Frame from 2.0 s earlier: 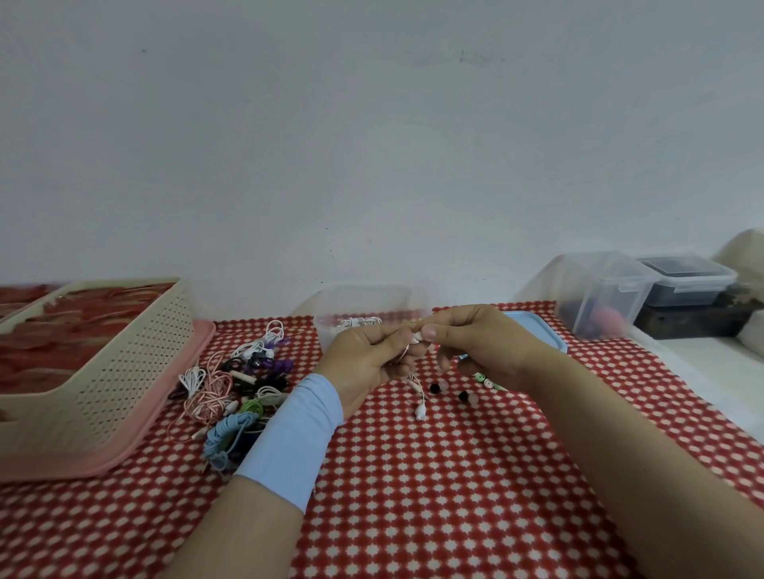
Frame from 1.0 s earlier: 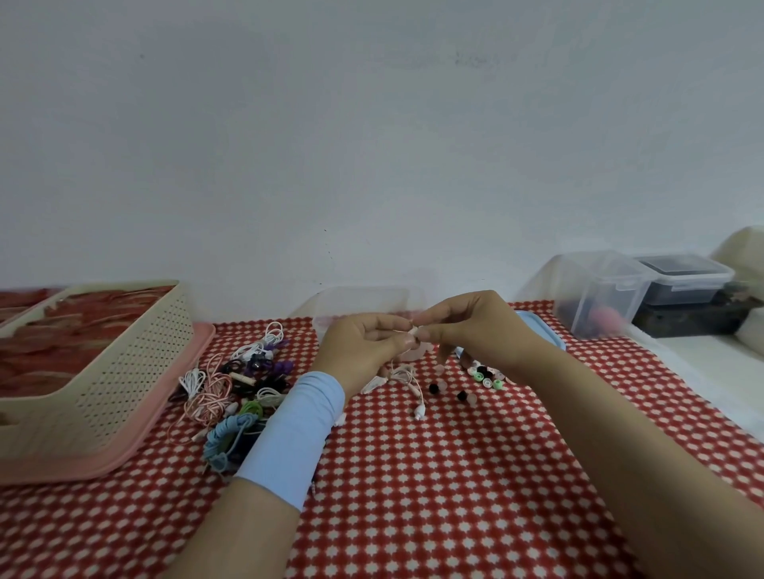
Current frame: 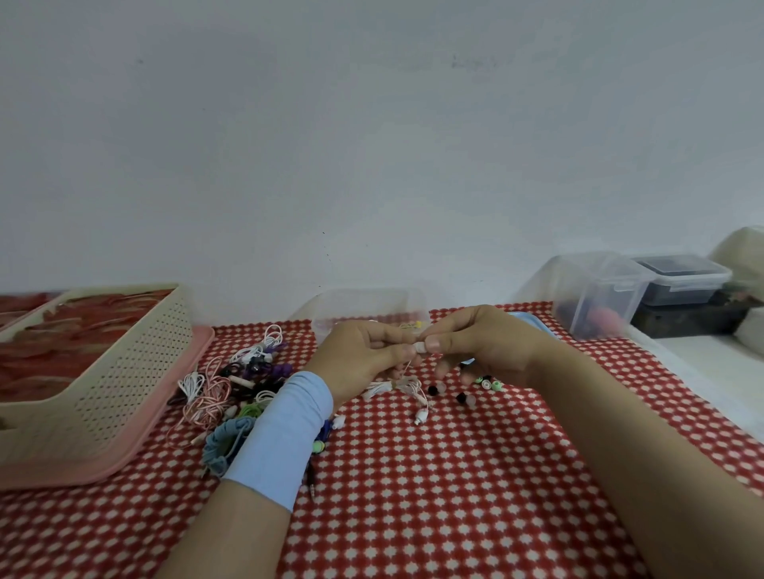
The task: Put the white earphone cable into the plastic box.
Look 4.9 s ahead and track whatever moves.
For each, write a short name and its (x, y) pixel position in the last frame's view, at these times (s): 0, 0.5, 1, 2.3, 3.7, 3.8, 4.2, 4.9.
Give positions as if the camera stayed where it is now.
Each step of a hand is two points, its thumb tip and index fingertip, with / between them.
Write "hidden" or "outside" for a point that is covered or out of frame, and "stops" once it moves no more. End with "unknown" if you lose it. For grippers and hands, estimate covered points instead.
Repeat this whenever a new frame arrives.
left hand: (413, 350)/(420, 339) (410, 360)/(421, 349) (404, 364)/(400, 362) (392, 349)/(393, 364) (392, 324)/(405, 323) (391, 325)/(404, 326) (397, 332)/(408, 332) (400, 334)/(410, 335)
right hand: (423, 344)/(413, 347) (422, 352)/(414, 356) (448, 361)/(447, 361) (443, 351)/(462, 379) (415, 324)/(400, 318) (414, 325)/(399, 319) (418, 336)/(402, 329) (413, 335)/(408, 332)

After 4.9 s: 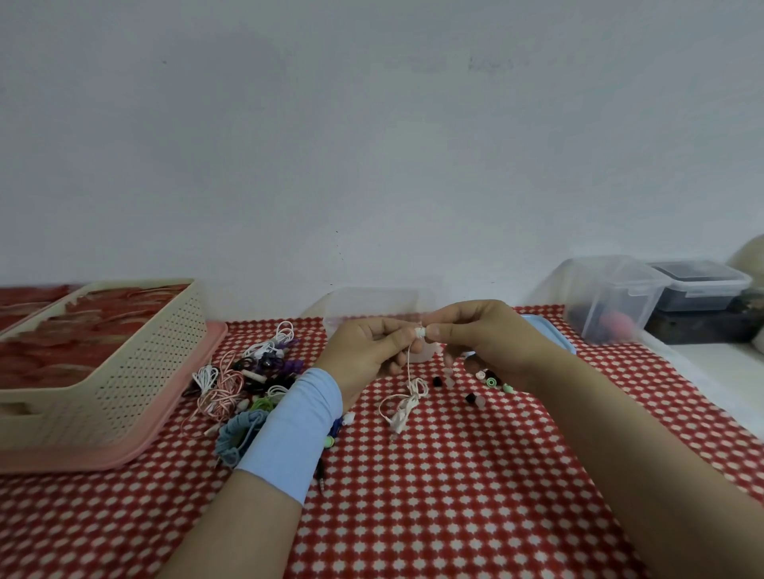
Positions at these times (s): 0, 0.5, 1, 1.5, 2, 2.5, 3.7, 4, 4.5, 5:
white earphone cable: (409, 394) (408, 391) (409, 391) (415, 398) (408, 398) (387, 357) (374, 329) (372, 323) stops
white earphone cable: (277, 392) (277, 392) (277, 392) (277, 392) (277, 392) (277, 392) (277, 392) (284, 401) (342, 321) (396, 398)
left hand: (411, 333)/(421, 334) (412, 329)/(421, 329) (412, 332)/(423, 332) (419, 337)/(428, 341) (403, 330)/(406, 331) (369, 336)/(375, 320) (313, 338)/(321, 335) (281, 375)/(291, 367) (342, 316)/(345, 316) (391, 400)/(382, 403)
right hand: (424, 334)/(419, 331) (421, 327)/(422, 326) (433, 329)/(419, 325) (434, 333)/(424, 338) (417, 334)/(408, 329) (402, 370)/(402, 374) (336, 324)/(327, 327) (288, 399)/(331, 404) (358, 338)/(359, 341) (448, 378)/(435, 382)

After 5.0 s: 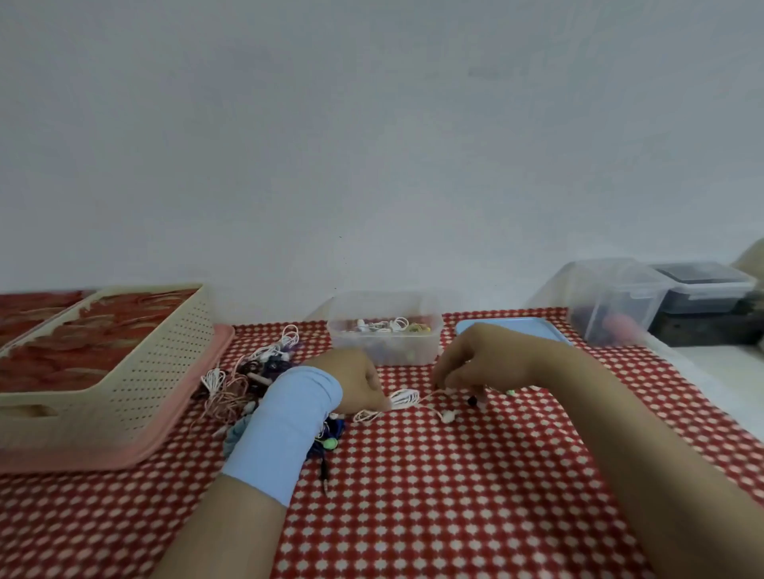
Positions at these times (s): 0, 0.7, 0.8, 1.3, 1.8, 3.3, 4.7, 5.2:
white earphone cable: (398, 401) (456, 402) (457, 402) (414, 378) (418, 380) (431, 386) (433, 395) (443, 396)
left hand: (393, 402)/(384, 406) (459, 394)/(469, 382) (463, 395)/(470, 385) (430, 342)/(446, 340) (426, 333)/(437, 332) (430, 332)/(435, 329) (432, 339)/(439, 335) (435, 345)/(437, 336)
right hand: (450, 381)/(437, 385) (468, 377)/(473, 377) (470, 378)/(475, 375) (451, 332)/(442, 336) (447, 321)/(434, 328) (437, 331)/(434, 325) (446, 337)/(433, 342) (442, 340)/(438, 335)

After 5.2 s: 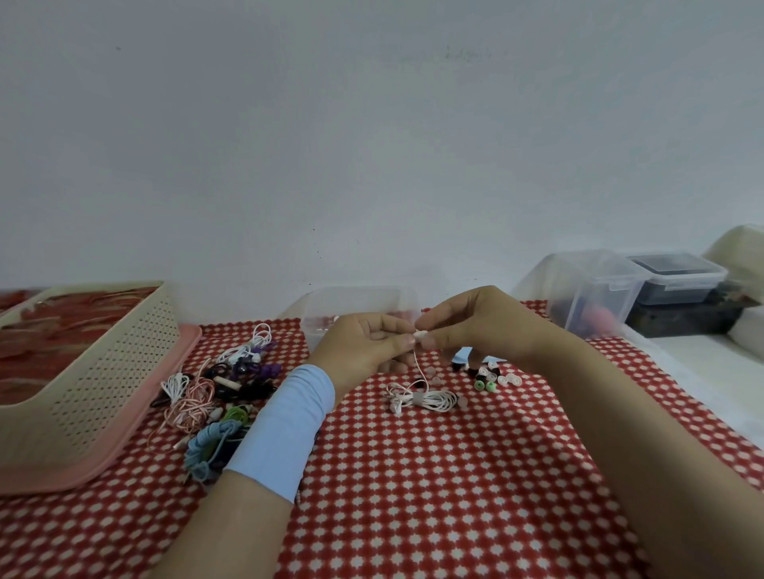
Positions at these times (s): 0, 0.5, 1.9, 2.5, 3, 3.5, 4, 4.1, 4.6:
white earphone cable: (423, 398) (429, 401) (407, 372) (401, 374) (398, 373) (396, 373) (396, 382) (396, 384) (395, 391)
left hand: (414, 343)/(416, 333) (418, 409)/(398, 394) (402, 332)/(411, 332) (393, 325)/(400, 329) (390, 321)/(400, 326) (392, 334)/(401, 332) (398, 339)/(406, 339) (400, 342)/(408, 340) (398, 329)/(408, 336)
right hand: (421, 338)/(417, 332) (421, 361)/(423, 367) (479, 360)/(478, 364) (405, 329)/(396, 326) (405, 332)/(394, 327) (409, 329)/(401, 336) (409, 337)/(399, 342) (408, 338)/(401, 345) (414, 332)/(403, 321)

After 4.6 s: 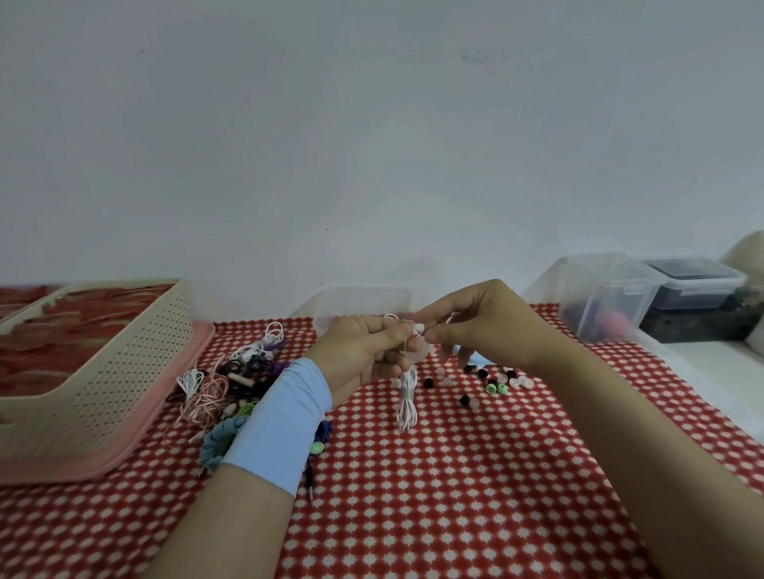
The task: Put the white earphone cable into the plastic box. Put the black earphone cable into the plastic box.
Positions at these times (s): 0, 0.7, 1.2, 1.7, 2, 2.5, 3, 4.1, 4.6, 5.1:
white earphone cable: (407, 390) (409, 393) (406, 382) (407, 394) (406, 396) (413, 394) (383, 377) (291, 323) (291, 323) hidden
black earphone cable: (263, 386) (263, 386) (263, 386) (263, 386) (263, 386) (263, 386) (263, 386) (263, 386) (256, 379) (243, 330)
purple earphone cable: hidden hidden hidden hidden hidden hidden hidden (272, 368) (257, 342) (238, 310)
left hand: (411, 329)/(421, 336) (411, 332)/(421, 333) (405, 327)/(412, 323) (406, 342)/(414, 335) (410, 345)/(417, 337) (405, 336)/(409, 329) (379, 336)/(385, 324) (279, 305)/(295, 299) (233, 368)/(248, 339) (247, 329)/(246, 317)
right hand: (427, 333)/(416, 322) (420, 329)/(415, 326) (426, 314)/(414, 316) (421, 337)/(408, 338) (423, 338)/(411, 340) (420, 325)/(411, 328) (391, 385)/(402, 390) (343, 297)/(334, 297) (272, 368)/(272, 341) (258, 299)/(243, 299)

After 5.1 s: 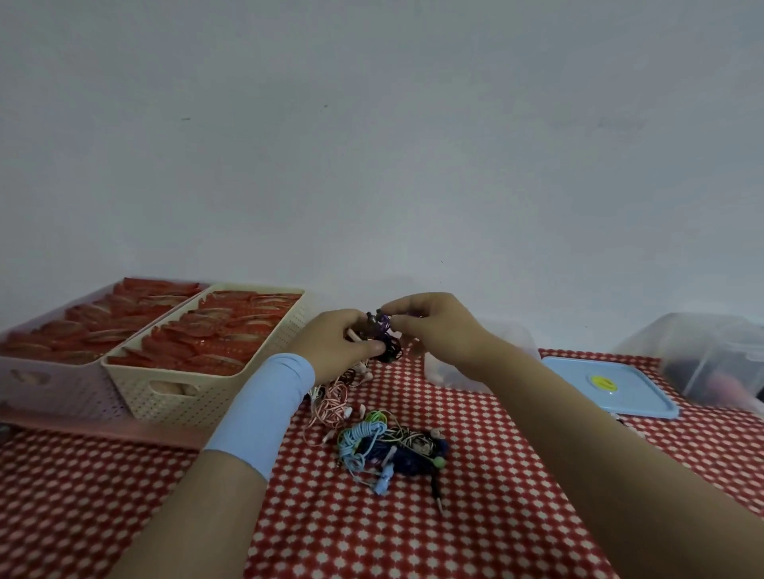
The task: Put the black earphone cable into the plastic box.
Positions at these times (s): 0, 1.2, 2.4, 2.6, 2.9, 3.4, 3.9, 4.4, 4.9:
black earphone cable: (383, 344) (392, 359) (519, 448) (510, 436) (508, 429) (514, 415) (515, 413) (520, 414) (524, 414)
purple earphone cable: (381, 326) (384, 403) stops
black ear tip: (534, 419) (534, 419) (534, 419) (535, 419) (532, 394) (521, 369) (523, 370) (530, 364) (534, 367)
left hand: (383, 343)/(381, 333) (401, 343)/(398, 321) (522, 398)/(525, 398) (512, 387)/(518, 395) (506, 395)/(521, 390) (508, 371)/(518, 371) (511, 372)/(524, 368) (520, 369)/(532, 364) (523, 370)/(533, 362)
right hand: (396, 318)/(382, 317) (437, 372)/(395, 354) (535, 384)/(527, 395) (533, 416)/(524, 415) (533, 396)/(529, 391) (526, 368)/(518, 370) (529, 368)/(516, 371) (536, 368)/(509, 370) (539, 368)/(511, 372)

